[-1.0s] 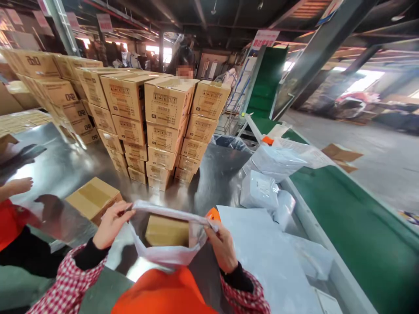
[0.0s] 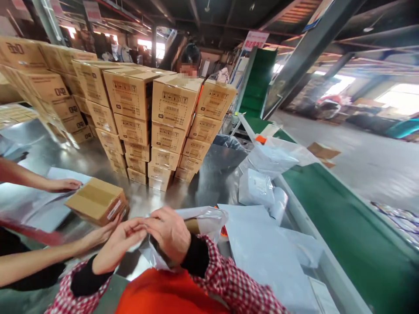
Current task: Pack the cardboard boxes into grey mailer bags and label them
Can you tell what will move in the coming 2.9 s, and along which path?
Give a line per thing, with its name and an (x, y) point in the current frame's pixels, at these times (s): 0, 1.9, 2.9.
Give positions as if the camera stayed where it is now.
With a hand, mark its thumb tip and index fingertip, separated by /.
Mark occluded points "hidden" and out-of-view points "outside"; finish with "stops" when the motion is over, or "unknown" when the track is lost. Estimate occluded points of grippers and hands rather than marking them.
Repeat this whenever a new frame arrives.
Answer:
grey mailer bag: (187, 231) (179, 242) (171, 245)
right hand: (142, 229)/(139, 223) (174, 223)/(169, 217) (175, 246)/(165, 235)

